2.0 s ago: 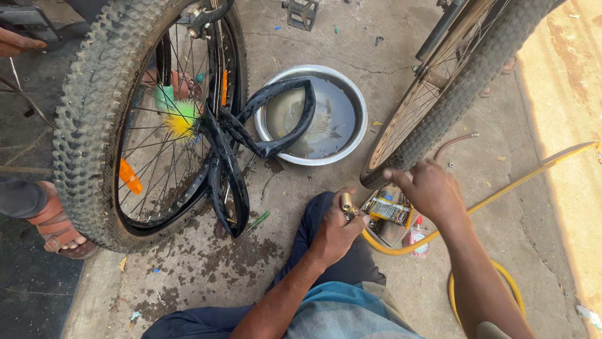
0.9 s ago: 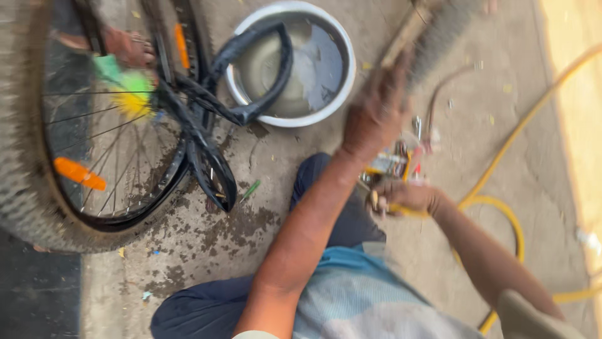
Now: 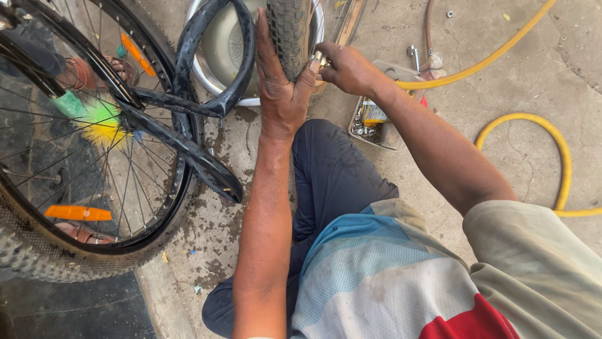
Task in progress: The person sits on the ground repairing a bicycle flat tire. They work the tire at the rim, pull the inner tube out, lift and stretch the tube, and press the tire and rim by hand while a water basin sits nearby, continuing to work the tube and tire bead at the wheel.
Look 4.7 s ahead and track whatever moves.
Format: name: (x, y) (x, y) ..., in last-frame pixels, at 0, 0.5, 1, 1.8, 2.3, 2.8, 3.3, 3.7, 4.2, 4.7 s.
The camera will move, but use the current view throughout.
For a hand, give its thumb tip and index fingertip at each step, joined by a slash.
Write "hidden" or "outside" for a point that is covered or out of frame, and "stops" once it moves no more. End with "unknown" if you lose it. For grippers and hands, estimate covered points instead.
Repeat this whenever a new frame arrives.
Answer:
yellow air hose with brass nozzle: (470, 71) (462, 68) (458, 72) (474, 76) (474, 78) (453, 90) (435, 100) (422, 108) (494, 77) (501, 75)
bicycle with narrow tire and rusty rim: (301, 33) (298, 32) (308, 25) outside outside outside outside outside outside outside
left hand: (315, 64)/(262, 25) (313, 69)/(259, 31) (319, 67)/(266, 27) (319, 53)/(268, 7) (321, 53)/(271, 8) (338, 46)/outside (343, 40)/outside (339, 38)/outside (333, 49)/outside (337, 53)/(282, 4)
right hand: (320, 73)/(317, 45) (318, 77)/(313, 53) (323, 76)/(318, 50) (320, 72)/(322, 60) (323, 71)/(323, 62) (325, 57)/(321, 46) (323, 52)/(317, 42) (325, 61)/(323, 59) (330, 65)/(327, 57) (334, 67)/(333, 63)

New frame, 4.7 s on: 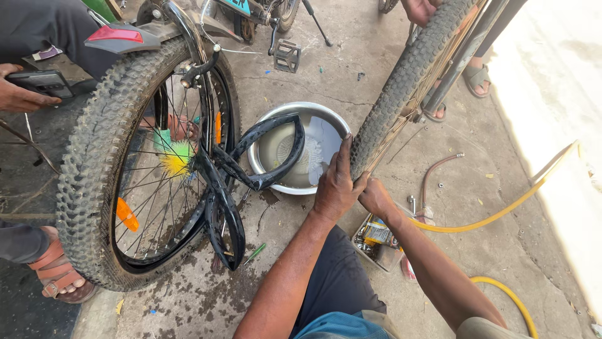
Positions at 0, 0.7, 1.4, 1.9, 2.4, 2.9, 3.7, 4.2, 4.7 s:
yellow air hose with brass nozzle: (480, 223) (489, 227) (485, 227) (411, 247) (372, 232) stops
bicycle with narrow tire and rusty rim: (419, 85) (431, 66) (422, 67) (386, 147) hidden hidden hidden hidden hidden
bicycle wheel with knobby tire and orange reflectors: (150, 168) (150, 168) (150, 168) (150, 168) (150, 168) (126, 239) (132, 208) (127, 209) (123, 222)
black inner tube: (233, 171) (233, 171) (233, 171) (233, 171) (233, 171) (217, 178) (222, 173) stops
left hand: (367, 175)/(345, 135) (374, 171)/(354, 129) (372, 166)/(347, 125) (297, 256)/(280, 235) (180, 283)/(111, 301) (120, 232)/(63, 261) (151, 260)/(76, 282) (146, 262)/(70, 284) (147, 258)/(68, 278)
right hand: (354, 187)/(353, 185) (356, 186)/(357, 183) (372, 186)/(372, 173) (361, 288)/(353, 270) (274, 233)/(272, 213) (167, 217)/(166, 220) (160, 278)/(155, 272) unknown

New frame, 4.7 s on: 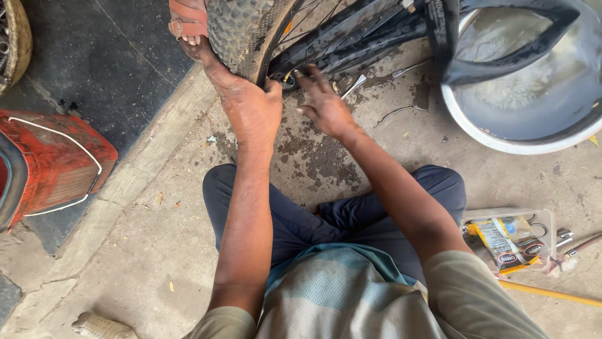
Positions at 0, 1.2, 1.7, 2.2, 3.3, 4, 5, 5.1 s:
bicycle wheel with knobby tire and orange reflectors: (282, 28) (280, 21) (286, 15) (280, 20) outside outside (298, 29) (297, 30)
black inner tube: (409, 28) (388, 11) (401, 17) (394, 23) (421, 26) (418, 40) (390, 43) (390, 43)
left hand: (271, 76)/(197, 46) (264, 78)/(194, 41) (269, 78)/(195, 45) (267, 77)/(197, 46) (252, 64)/(213, 31) (272, 59)/outside (256, 58)/outside (252, 58)/(177, 2)
right hand: (310, 96)/(307, 75) (344, 52)/(352, 43) (275, 88)/(264, 84) (326, 88)/(330, 69) (302, 87)/(305, 78) (259, 97)/(254, 74) unknown

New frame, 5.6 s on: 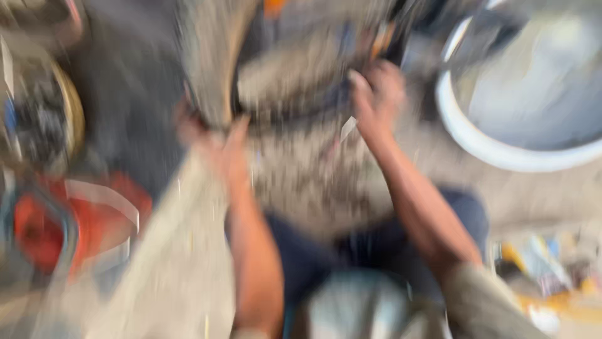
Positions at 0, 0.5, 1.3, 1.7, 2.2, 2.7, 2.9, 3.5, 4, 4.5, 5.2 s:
bicycle wheel with knobby tire and orange reflectors: (277, 52) outside outside (284, 76) (258, 77) (237, 82) (226, 80) (214, 77) (210, 77) (208, 81) (208, 75)
black inner tube: (353, 94) (353, 94) (353, 94) (353, 94) (354, 80) (338, 93) (332, 96) (301, 103) (278, 118) (301, 110) (282, 118)
left hand: (244, 98)/(167, 82) (256, 37)/outside (262, 71)/(178, 1) (266, 114)/(216, 116) (253, 117)/(213, 124) (247, 142)/(226, 132) (243, 147)/(232, 137) (242, 148)/(236, 138) (240, 150)/(237, 143) stops
right hand: (361, 77)/(377, 69) outside outside (426, 66)/(417, 43) (268, 117)/(273, 113) (258, 129)/(267, 111) (257, 131)/(265, 115) (285, 123)/(272, 137) (279, 141)/(284, 125) (307, 132)/(326, 114) (276, 130)/(280, 119)

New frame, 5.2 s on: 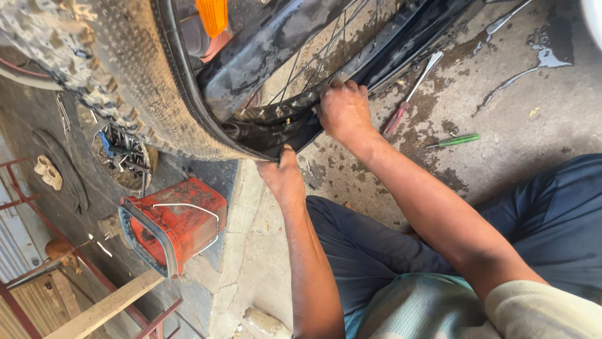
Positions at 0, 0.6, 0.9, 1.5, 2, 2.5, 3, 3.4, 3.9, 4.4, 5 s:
bicycle wheel with knobby tire and orange reflectors: (230, 71) (226, 70) (225, 67) (204, 70) (204, 65) (204, 65) (202, 70) (197, 71) (194, 67) stops
black inner tube: (315, 115) (318, 111) (316, 111) (262, 62) (256, 62) (258, 62) (251, 65) stops
left hand: (287, 148)/(281, 138) (285, 145)/(275, 138) (285, 150)/(278, 142) (284, 151)/(279, 143) (281, 153)/(271, 138) (281, 153)/(272, 140) (281, 153)/(269, 139) (278, 153)/(268, 138) (275, 150)/(267, 137) stops
right hand: (321, 111)/(324, 96) (286, 149)/(288, 121) (287, 159)/(287, 124) (280, 163)/(287, 126) (287, 159)/(283, 129) (283, 158)/(283, 124) (285, 160)/(282, 126) (281, 161)/(281, 125) (279, 155)/(278, 123) (279, 155)/(278, 119) (277, 148)/(277, 120)

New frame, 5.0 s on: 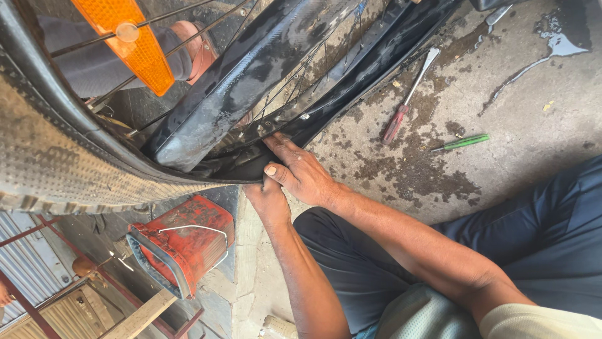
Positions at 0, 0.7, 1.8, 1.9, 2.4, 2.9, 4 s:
right hand: (271, 170)/(270, 136) (268, 177)/(264, 146) (265, 175)/(270, 137) (269, 177)/(270, 140) (268, 182)/(265, 145) (272, 187)/(266, 148) (326, 113)/(284, 128)

